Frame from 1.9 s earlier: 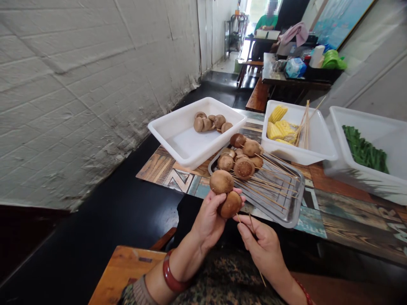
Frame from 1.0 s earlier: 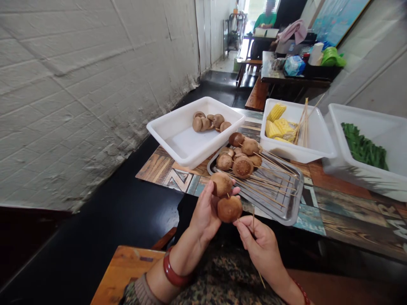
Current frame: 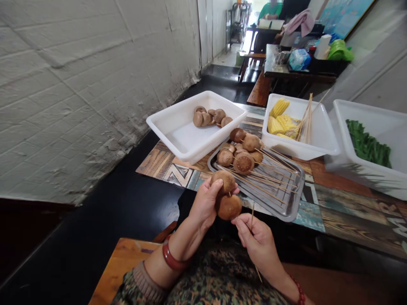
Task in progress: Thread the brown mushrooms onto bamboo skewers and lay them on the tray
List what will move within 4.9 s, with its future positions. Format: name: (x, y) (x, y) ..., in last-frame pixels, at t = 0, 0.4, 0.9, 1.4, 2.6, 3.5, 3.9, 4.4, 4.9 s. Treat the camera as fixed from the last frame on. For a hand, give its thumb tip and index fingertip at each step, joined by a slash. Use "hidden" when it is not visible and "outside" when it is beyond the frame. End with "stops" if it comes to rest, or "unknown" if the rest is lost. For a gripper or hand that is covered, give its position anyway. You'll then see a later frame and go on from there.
skewer with two brown mushrooms: (226, 195) (227, 194) (227, 195) (232, 189) (229, 192) (229, 192) (229, 192) (219, 187) (211, 183)
bamboo skewer: (254, 242) (257, 243) (256, 242) (254, 241) (257, 240) (257, 241) (257, 240) (264, 219) (241, 223)
left hand: (227, 179)/(228, 179) (221, 173)/(227, 170) (224, 173)/(227, 173) (248, 207)/(241, 197) (247, 205)/(238, 193) (246, 203)/(238, 194) (216, 177)/(232, 176) (207, 175)/(227, 177) (198, 174)/(216, 172)
right hand: (237, 220)/(233, 229) (238, 217)/(234, 227) (239, 219)/(235, 227) (242, 215)/(238, 226) (241, 217)/(239, 229) (241, 218)/(235, 222) (241, 216)/(237, 223) (259, 216)/(247, 203) (247, 238)/(235, 213)

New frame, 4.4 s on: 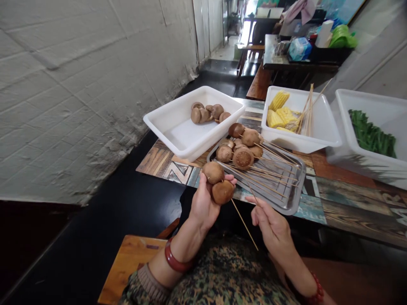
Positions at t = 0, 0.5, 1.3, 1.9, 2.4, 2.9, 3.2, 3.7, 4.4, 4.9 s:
skewer with two brown mushrooms: (218, 183) (210, 180) (209, 179) (210, 180) (213, 182) (215, 184) (217, 184) (221, 187) (218, 189) (216, 189)
bamboo skewer: (263, 213) (240, 218) (240, 218) (241, 216) (242, 216) stops
left hand: (205, 171)/(225, 172) (196, 170)/(215, 169) (194, 169)/(213, 168) (199, 170)/(215, 170) (229, 187)/(223, 177) (231, 189)/(226, 180) (232, 190)/(227, 180) (236, 194)/(231, 184) (208, 175)/(221, 172) (203, 174)/(219, 173)
right hand: (259, 210)/(246, 198) (247, 232)/(234, 208) (245, 229)/(233, 213) (242, 227)/(231, 214) (242, 226)/(231, 227) (238, 223)/(229, 226) (237, 221)/(230, 229) (237, 218)/(234, 234) (234, 220)/(225, 222) (240, 227)/(234, 230)

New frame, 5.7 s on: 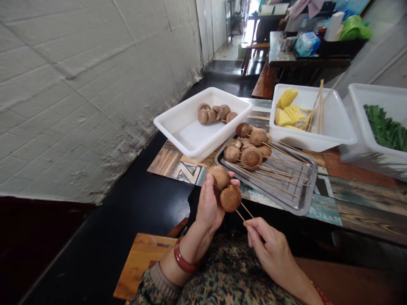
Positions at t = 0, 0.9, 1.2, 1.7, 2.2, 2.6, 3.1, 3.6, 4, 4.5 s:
bamboo skewer: (252, 217) (252, 217) (252, 217) (251, 218) (249, 217) (243, 216) stops
left hand: (210, 172)/(225, 171) (211, 173)/(227, 173) (209, 174)/(226, 172) (213, 175)/(225, 173) (222, 175)/(225, 173) (224, 175)/(228, 174) (225, 176)/(230, 173) (220, 176)/(218, 166) (216, 174)/(218, 170) (218, 176)/(223, 171)
right hand: (250, 227)/(244, 231) (250, 228)/(244, 231) (251, 227)/(243, 229) (247, 225)/(242, 230) (247, 224)/(241, 231) (243, 219)/(238, 228) (238, 213)/(234, 222) (239, 222)/(235, 227) (239, 223)/(236, 232) (238, 221)/(234, 230)

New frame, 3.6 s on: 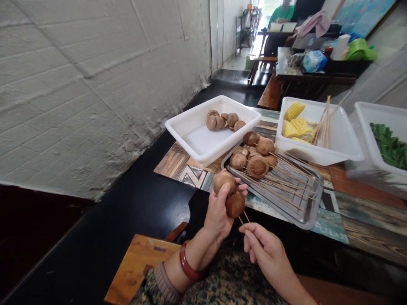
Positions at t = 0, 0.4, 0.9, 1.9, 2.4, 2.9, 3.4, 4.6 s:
skewer with two brown mushrooms: (230, 194) (230, 195) (231, 197) (226, 192) (235, 183) (245, 178) (252, 176) (256, 146)
bamboo skewer: (249, 222) (251, 224) (249, 222) (248, 218) (253, 216) (261, 210) (286, 210) (290, 154)
left hand: (229, 182)/(227, 172) (226, 179)/(226, 176) (228, 181)/(231, 177) (218, 177)/(229, 174) (220, 165)/(239, 167) (258, 192)/(256, 186) (247, 191)/(245, 186) (241, 189)/(241, 189)
right hand: (245, 230)/(240, 235) (245, 232)/(240, 241) (244, 229)/(239, 238) (248, 233)/(238, 223) (243, 224)/(237, 225) (252, 215)/(244, 214) (289, 219)/(275, 226) (299, 155)/(296, 154)

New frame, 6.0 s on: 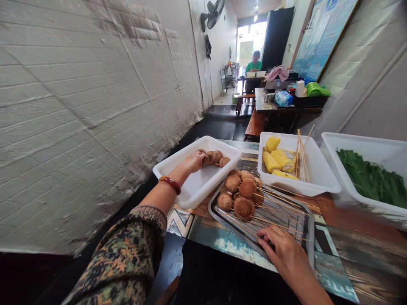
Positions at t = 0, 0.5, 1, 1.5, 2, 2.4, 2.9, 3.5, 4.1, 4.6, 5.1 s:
single brown mushroom: hidden hidden (211, 220) (212, 240) (206, 233) (204, 237) (212, 243) (215, 242) (218, 241) (226, 248) (224, 244)
bamboo skewer: hidden hidden hidden hidden hidden hidden hidden (268, 238) (302, 219) (300, 237) (321, 297)
right hand: (261, 238)/(259, 239) (261, 238)/(259, 239) (262, 240)/(260, 242) (263, 241)/(265, 246) (262, 240)/(264, 244) (263, 238)/(264, 243) (264, 238)/(265, 244) (266, 234)/(266, 241) (293, 233)/(292, 231) (279, 245)/(280, 244) (283, 256)/(277, 244)

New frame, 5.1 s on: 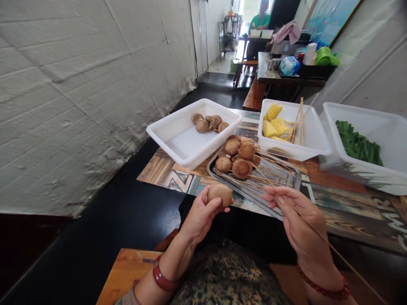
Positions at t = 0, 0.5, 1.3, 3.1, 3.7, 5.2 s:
single brown mushroom: (220, 197) (215, 196) (218, 191) hidden (221, 205) (226, 217)
bamboo skewer: (305, 220) (280, 225) (248, 219) (242, 221) (240, 225) (243, 234)
left hand: (225, 199)/(222, 188) (220, 195)/(218, 187) (221, 188)/(218, 180) unknown
right hand: (276, 197)/(272, 189) (269, 205)/(263, 199) (247, 226)/(234, 209) (240, 221)/(228, 216) (242, 227)/(233, 231) (245, 234)/(238, 239)

